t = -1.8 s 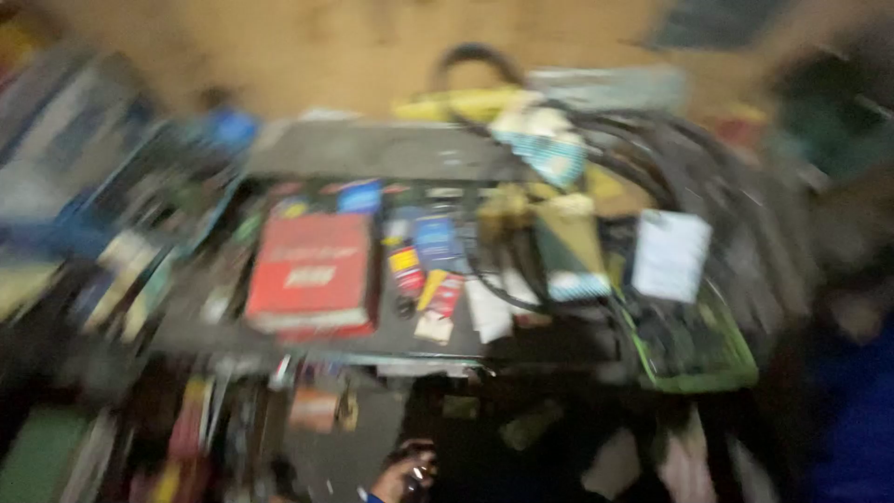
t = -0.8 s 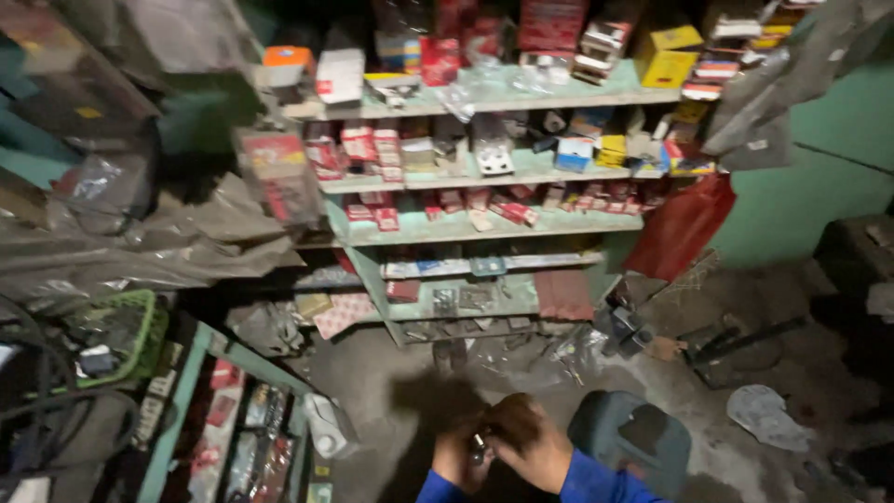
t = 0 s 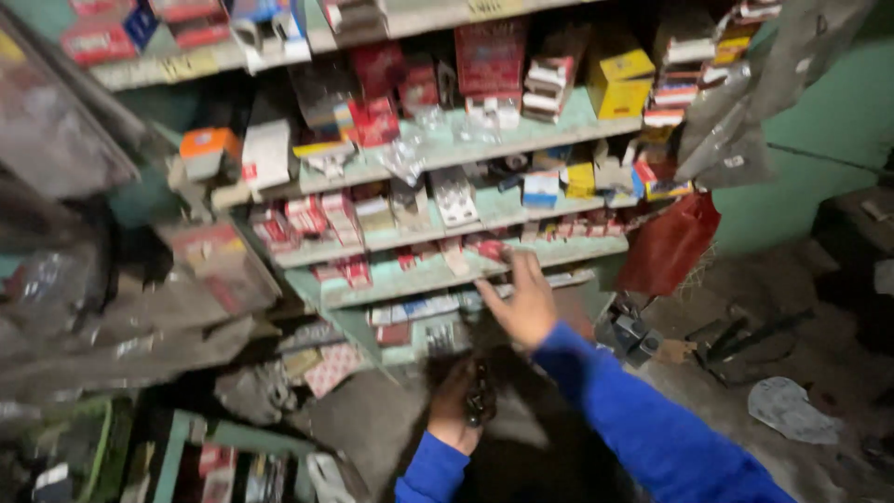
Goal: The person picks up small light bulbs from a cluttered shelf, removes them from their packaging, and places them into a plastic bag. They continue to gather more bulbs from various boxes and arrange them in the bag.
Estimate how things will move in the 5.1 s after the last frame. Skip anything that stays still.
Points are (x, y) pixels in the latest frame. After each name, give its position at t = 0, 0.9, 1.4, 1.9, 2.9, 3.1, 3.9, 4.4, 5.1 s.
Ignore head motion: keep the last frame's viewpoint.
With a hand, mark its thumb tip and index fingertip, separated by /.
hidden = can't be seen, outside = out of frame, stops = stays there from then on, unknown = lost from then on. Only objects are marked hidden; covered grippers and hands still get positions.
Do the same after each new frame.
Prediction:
bunch of small bulbs: (478, 395) (455, 298) (449, 289) (449, 275) (457, 274) (448, 274) (446, 268) (443, 277) (447, 276)
white bulb tray with holes: (454, 200) (471, 232) (468, 225) (463, 221) (470, 223) (465, 220) (460, 217) stops
left hand: (473, 364)/(482, 356) (454, 259)/(454, 271) (452, 251)/(456, 259) (445, 245)/(452, 252) (453, 243)/(458, 249) (447, 239)/(453, 246) (439, 236)/(444, 241) (438, 242)/(448, 249) (445, 239)/(452, 245)
right hand: (480, 282)/(499, 257) (455, 261)/(484, 237) (454, 252)/(485, 224) (475, 226)/(477, 212) (477, 224)/(474, 200) (475, 224)/(471, 198) (466, 225)/(466, 200) (466, 234)/(468, 206) (459, 229)/(465, 211)

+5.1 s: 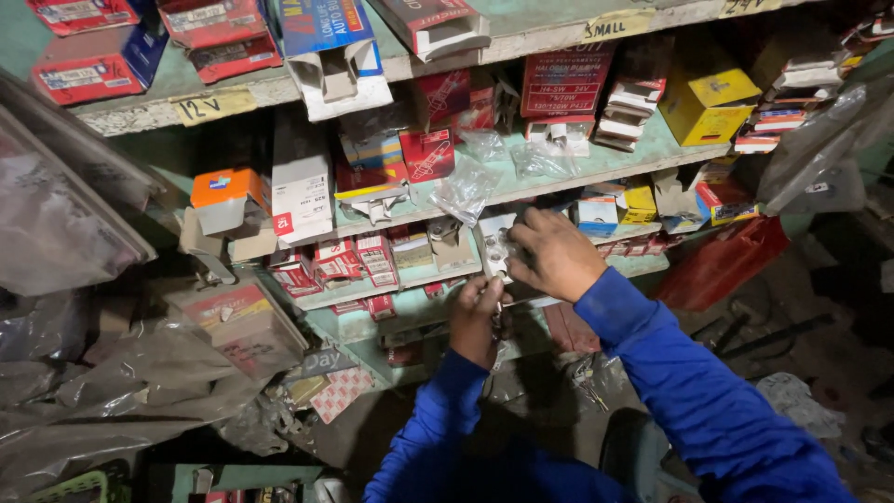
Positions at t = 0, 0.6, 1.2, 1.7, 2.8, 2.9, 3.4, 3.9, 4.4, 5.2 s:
bunch of small bulbs: (499, 317) (494, 310) (502, 303) (502, 298) (501, 301) (500, 299) (496, 299) (494, 300) (495, 299) (503, 369)
clear glass bulb: hidden hidden hidden hidden hidden hidden hidden (500, 232) (502, 234) (584, 324)
left hand: (498, 278)/(500, 280) (490, 269)/(494, 273) (497, 266)/(500, 279) (496, 265)/(499, 274) (494, 265)/(499, 270) (493, 263)/(500, 272) (494, 262)/(499, 275) (493, 261)/(497, 274) (495, 261)/(497, 276) (513, 337)/(509, 333)
right hand: (512, 265)/(519, 244) (510, 260)/(510, 244) (503, 252)/(506, 235) (505, 254)/(504, 234) (502, 246)/(508, 231) (502, 247)/(510, 233) (501, 257)/(500, 238) (500, 252)/(505, 231) (496, 242)/(503, 225) (581, 318)/(584, 312)

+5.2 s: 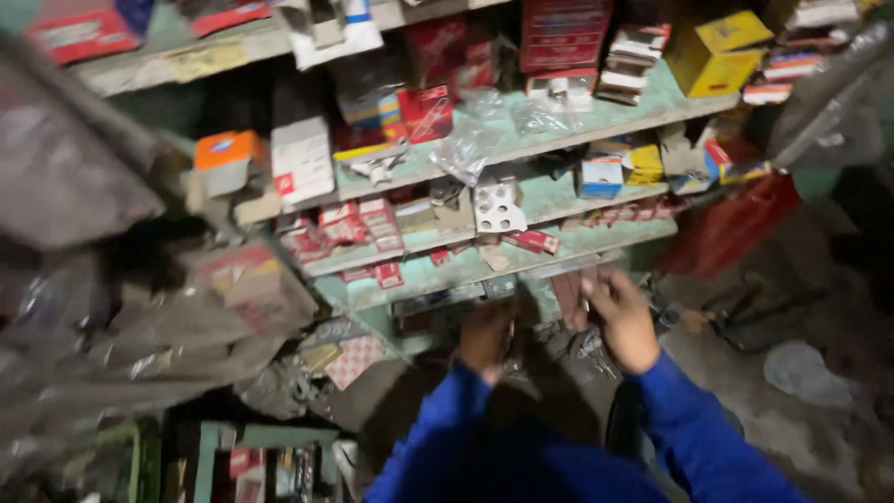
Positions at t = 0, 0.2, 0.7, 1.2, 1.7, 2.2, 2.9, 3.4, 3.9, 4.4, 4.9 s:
bunch of small bulbs: (507, 335) (502, 405) (541, 476) outside outside (585, 501) (494, 346) (505, 282) (508, 301) (509, 302) (504, 264)
white bulb tray with holes: (497, 205) (497, 205) (497, 205) (497, 205) (497, 205) (497, 205) (496, 204) (514, 218) (519, 232) (517, 235) (505, 212)
clear glass bulb: (587, 289) (602, 367) (643, 394) (696, 390) (780, 374) (723, 365) hidden hidden hidden hidden (620, 246)
left hand: (517, 305)/(513, 301) (502, 393)/(504, 380) (537, 444)/(537, 438) (592, 470)/(593, 466) (605, 470)/(608, 466) (579, 465)/(580, 456) (483, 305)/(494, 313) (512, 236)/(515, 242) (525, 252)/(526, 267) (519, 261)/(520, 271) (485, 218)/(507, 241)
right hand: (583, 282)/(587, 278) (601, 353)/(595, 349) (653, 390)/(634, 369) (706, 409)/(700, 373) (780, 392)/(782, 355) (719, 367)/(709, 360) (516, 199)/(521, 197) (534, 179)/(554, 175) (524, 171)/(551, 176) (554, 204)/(544, 201) (616, 265)/(606, 197)

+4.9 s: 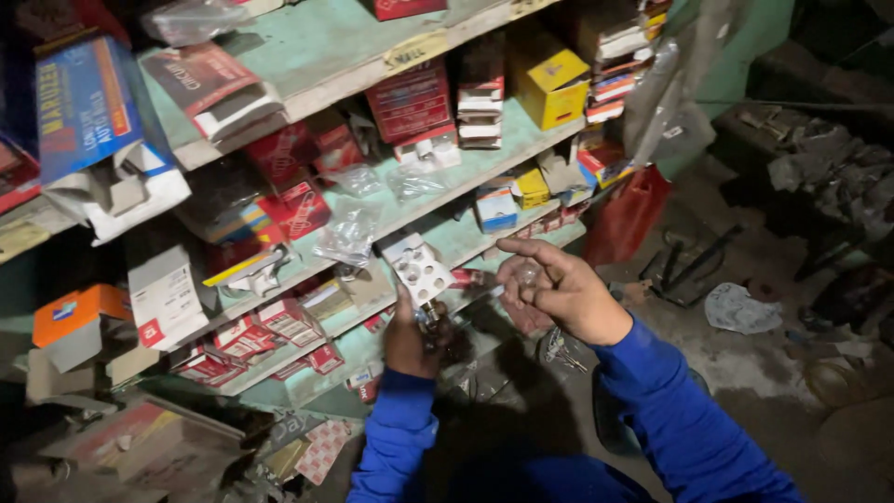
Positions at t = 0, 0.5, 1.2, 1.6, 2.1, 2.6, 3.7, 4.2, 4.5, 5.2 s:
bunch of small bulbs: (433, 320) (478, 354) (614, 402) (600, 398) (594, 399) (585, 397) (572, 394) (564, 392) (563, 391) (555, 396)
clear glass bulb: (528, 281) (567, 290) (610, 333) (603, 337) (584, 336) (573, 335) (555, 333) (548, 333) (547, 332) (532, 339)
left hand: (401, 281)/(430, 297) (443, 325)/(470, 323) (612, 358)/(620, 354) (578, 355)/(602, 353) (570, 357)/(599, 356) (564, 356)/(590, 353) (548, 351)/(580, 353) (540, 351)/(577, 353) (538, 348)/(575, 351) (535, 347)/(568, 369)
right hand: (530, 300)/(501, 239) (577, 295)/(547, 260) (631, 330)/(589, 306) (628, 344)/(592, 315) (597, 327)/(576, 302) (584, 325)/(565, 305) (570, 309)/(550, 304) (562, 311)/(545, 302) (565, 315)/(543, 303) (544, 364)/(531, 315)

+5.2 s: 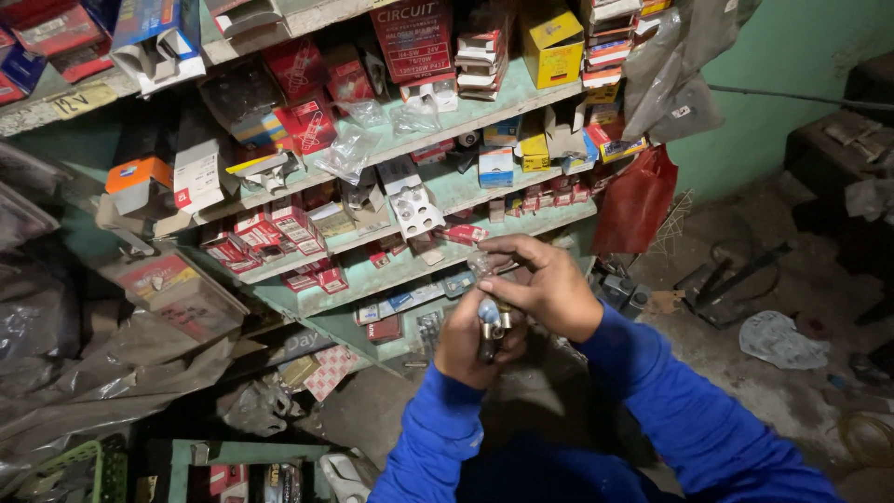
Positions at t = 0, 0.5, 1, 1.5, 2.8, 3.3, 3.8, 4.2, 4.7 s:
bunch of small bulbs: (493, 321) (485, 325) (484, 327) (473, 325) (420, 278) (414, 263) stops
white bulb tray with holes: (413, 207) (413, 207) (413, 207) (413, 207) (402, 202) (399, 196) (396, 196) (400, 200) (405, 205)
clear glass bulb: (481, 265) (466, 269) (466, 268) (512, 257) hidden hidden hidden hidden (413, 204)
left hand: (485, 276)/(511, 302) (479, 280)/(503, 303) (477, 286)/(501, 307) (446, 289)/(483, 291) (407, 249)/(416, 254) (409, 223)/(423, 231) (400, 227)/(409, 233) stops
right hand: (481, 284)/(480, 242) (468, 288)/(466, 248) (472, 284)/(468, 253) (513, 262)/(512, 229) (403, 224)/(415, 208) (400, 222)/(416, 205) (398, 211)/(416, 204) (400, 219)/(418, 207) (400, 210)/(424, 201)

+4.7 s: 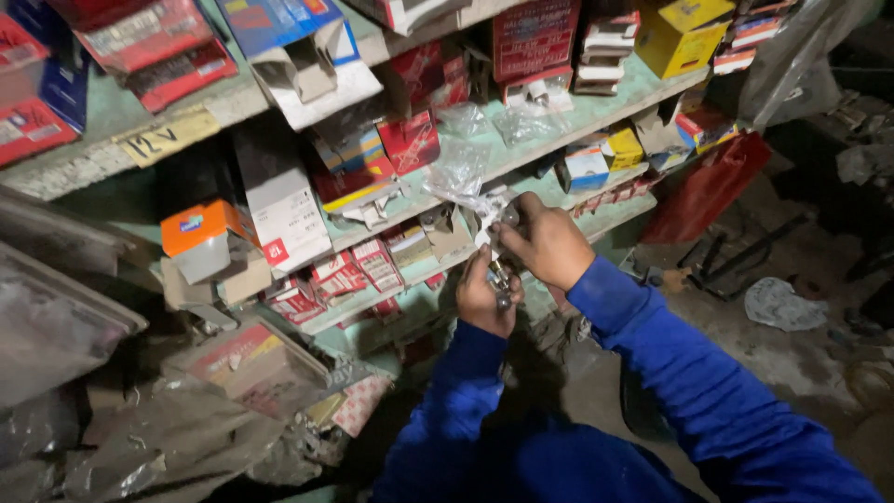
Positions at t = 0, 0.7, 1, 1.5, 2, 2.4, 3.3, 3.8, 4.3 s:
bunch of small bulbs: (500, 282) (482, 346) (478, 386) (416, 246) (421, 244) (423, 246) (413, 249) hidden hidden
clear glass bulb: (508, 218) (563, 250) (547, 269) (548, 262) (536, 255) (536, 257) (537, 276) (535, 285) (527, 285)
red and yellow bulb box: (356, 187) (356, 187) (356, 187) (366, 176) (369, 177) (371, 173) (368, 178) stops
left hand: (484, 244)/(492, 254) (472, 320)/(477, 328) (474, 367)/(479, 375) (436, 233)/(373, 184) (430, 239)/(382, 189) (431, 226)/(387, 178) (421, 237)/(372, 196) stops
right hand: (497, 227)/(517, 213) (553, 252)/(550, 238) (544, 272)/(532, 260) (539, 269)/(526, 249) (527, 262)/(511, 250) (530, 268)/(516, 245) (534, 289)/(521, 267) (533, 299)/(516, 272) (524, 295)/(510, 277)

